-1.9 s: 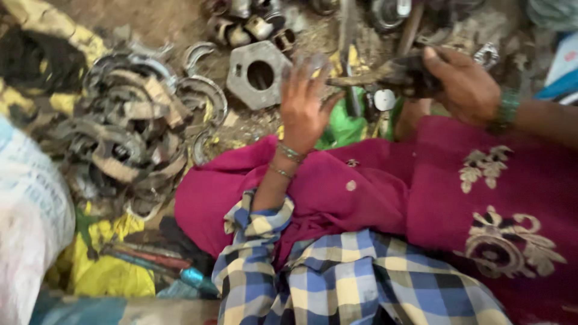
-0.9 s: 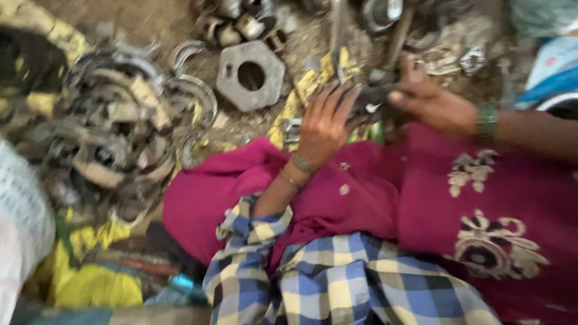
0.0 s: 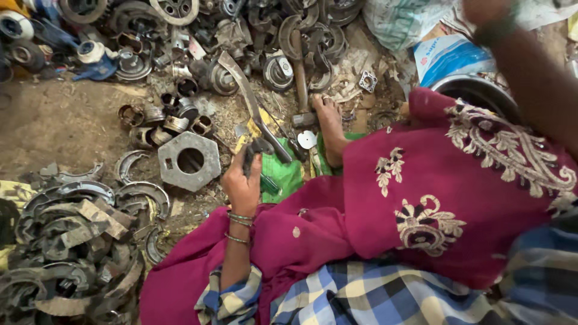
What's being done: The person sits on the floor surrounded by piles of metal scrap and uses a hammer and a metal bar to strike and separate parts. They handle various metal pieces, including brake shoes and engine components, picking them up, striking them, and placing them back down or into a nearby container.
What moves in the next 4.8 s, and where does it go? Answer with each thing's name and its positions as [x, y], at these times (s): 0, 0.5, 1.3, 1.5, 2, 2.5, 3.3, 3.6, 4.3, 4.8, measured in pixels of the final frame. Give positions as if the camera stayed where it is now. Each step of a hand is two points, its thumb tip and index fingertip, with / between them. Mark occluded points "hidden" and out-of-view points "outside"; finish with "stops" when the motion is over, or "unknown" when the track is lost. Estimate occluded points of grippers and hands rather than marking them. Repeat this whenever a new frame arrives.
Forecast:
bent metal lever with dark bracket end: [253, 152] [283, 164] [281, 155] [286, 157] [289, 160] [291, 156] [284, 148] [289, 149] [290, 159] [291, 156]
left hand: [259, 156]/[248, 146] [294, 171]/[277, 151] [274, 170]/[259, 159] [279, 174]/[263, 162] [284, 178]/[279, 171] [283, 175]/[279, 175] [271, 170]/[264, 159] [269, 165]/[265, 162] [277, 172]/[263, 166] [280, 170]/[266, 167]
right hand: [350, 50]/[338, 17] [300, 163]/[296, 149] [295, 139]/[304, 150] [297, 151]/[306, 151] [302, 155]/[299, 135] [305, 158]/[301, 143] [298, 135]/[298, 121] [301, 144]/[298, 124] [308, 156]/[308, 140] [308, 154]/[309, 139]

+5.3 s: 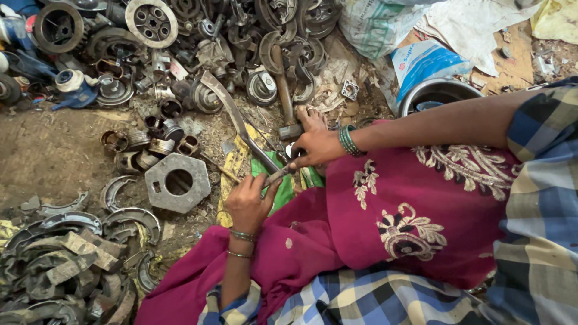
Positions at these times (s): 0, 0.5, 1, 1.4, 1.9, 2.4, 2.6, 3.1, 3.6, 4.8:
bent metal lever with dark bracket end: [282, 172] [280, 163] [264, 155] [180, 159] [159, 151] [169, 151] [171, 150] [174, 154] [164, 167] [173, 168]
long curved flat metal bar: [236, 117] [236, 117] [236, 117] [236, 117] [236, 117] [238, 110] [236, 114] [242, 111] [224, 120] [166, 182]
left hand: [279, 182]/[265, 177] [264, 176]/[259, 172] [236, 176]/[231, 177] [175, 173]/[167, 186] [149, 165]/[144, 175] [163, 168]/[151, 174] [169, 168]/[166, 182] [168, 172]/[171, 184] [169, 170]/[170, 180] [199, 170]/[198, 185]
right hand: [295, 168]/[295, 154] [293, 153]/[292, 145] [291, 132]/[292, 122] [331, 155]/[316, 138] [257, 110]/[260, 102] [254, 128]/[256, 113] [256, 120]/[265, 96] [258, 117]/[261, 115] [236, 121]/[235, 111] [226, 166]/[220, 157]

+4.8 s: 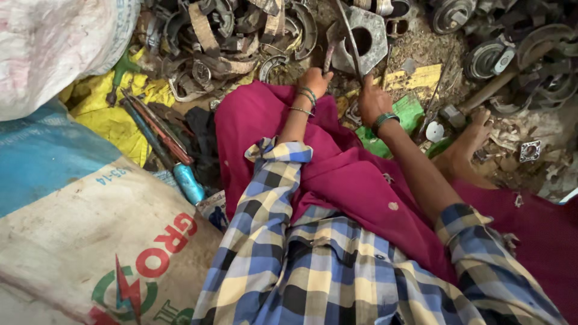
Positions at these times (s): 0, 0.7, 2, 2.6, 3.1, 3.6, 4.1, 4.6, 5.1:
long curved flat metal bar: [350, 36] [423, 18] [391, 17] [394, 18] [466, 1] [433, 2] [422, 2] [378, 18] [358, 31]
left hand: [343, 64]/[327, 73] [336, 63]/[320, 69] [337, 56]/[320, 67] [328, 56]/[321, 66] [334, 60]/[322, 69] [334, 60]/[320, 68] [334, 59]/[321, 67] [324, 57]/[321, 65] [322, 53]/[319, 65]
right hand: [361, 85]/[366, 75] [386, 46]/[401, 34] [379, 38]/[393, 26] [382, 35]/[395, 23] [418, 17]/[463, 3] [404, 14]/outside [403, 8]/outside [375, 39]/[385, 37] [362, 66]/[373, 59]

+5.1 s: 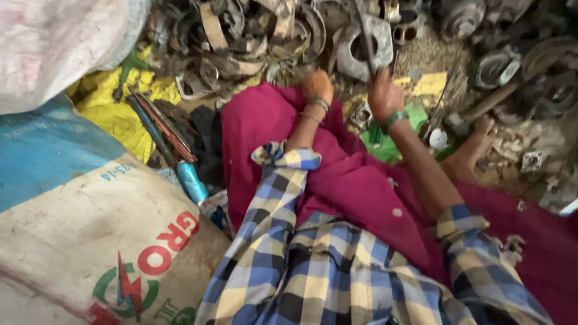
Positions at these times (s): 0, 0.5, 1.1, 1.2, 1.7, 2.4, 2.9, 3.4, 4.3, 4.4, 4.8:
bent metal lever with dark bracket end: [337, 42] [338, 40] [337, 39] [338, 40] [336, 40] [333, 41] [337, 38] [335, 38] [331, 38] [325, 37] [325, 38]
long curved flat metal bar: [367, 36] [356, 39] [350, 37] [373, 32] [359, 36] [344, 44] [376, 27] [362, 32] [351, 34] [352, 38] [390, 30]
left hand: [328, 57]/[325, 68] [343, 63]/[329, 70] [345, 57]/[330, 65] [347, 55]/[330, 64] [336, 57]/[329, 65] [353, 57]/[333, 62] [342, 58]/[331, 65] stops
right hand: [368, 71]/[379, 64] [366, 77]/[376, 69] [363, 81]/[373, 73] [367, 60]/[380, 56] [365, 75]/[375, 72] [364, 87]/[368, 82] [370, 60]/[383, 55] [364, 68]/[376, 59] [367, 72]/[374, 66] [363, 81]/[372, 71] [375, 61]/[385, 57]

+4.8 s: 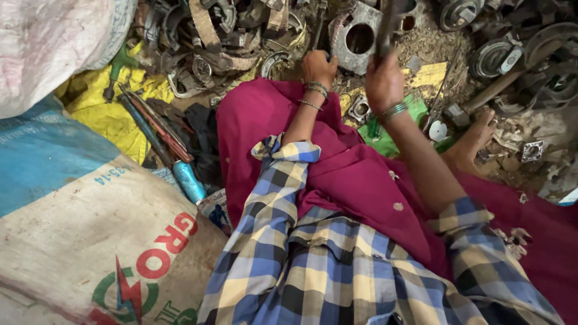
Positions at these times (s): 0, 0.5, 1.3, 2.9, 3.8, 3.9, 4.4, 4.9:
bent metal lever with dark bracket end: [321, 29] [328, 26] [330, 30] [333, 11] stops
long curved flat metal bar: [387, 20] [372, 20] [350, 36] [413, 61] stops
left hand: [342, 50]/[328, 56] [340, 48]/[328, 55] [341, 45]/[328, 53] [335, 190]/[333, 188] [303, 179]/[300, 177] [302, 179]/[299, 176] [287, 176]/[284, 172] [293, 180]/[290, 176]
right hand: [372, 53]/[383, 47] [362, 59]/[376, 53] [362, 80]/[371, 64] unknown

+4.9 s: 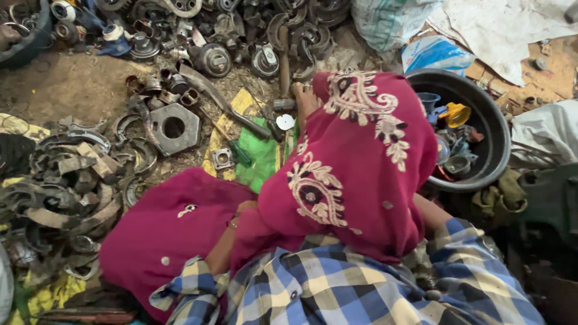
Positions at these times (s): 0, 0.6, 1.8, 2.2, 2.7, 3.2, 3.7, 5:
bent metal lever with dark bracket end: [147, 122] [147, 122] [147, 122] [147, 122] [150, 133] [191, 130] [217, 117] [221, 114]
long curved flat metal bar: [219, 99] [219, 99] [219, 99] [219, 99] [219, 99] [216, 99] [211, 90] [222, 98]
left hand: [267, 242]/[264, 242] [272, 240]/[267, 239] [201, 163]/[193, 165] [186, 147]/[161, 146] [163, 159]/[152, 164] [200, 146]/[197, 145] [231, 145]/[223, 135] [248, 131]/[240, 126]
right hand: [356, 179]/[353, 170] [387, 136]/[383, 123] [321, 33]/[325, 22] [275, 33]/[286, 25] [245, 172]/[248, 170] [226, 127]/[232, 118] [246, 113]/[246, 116] [260, 115]/[254, 118]

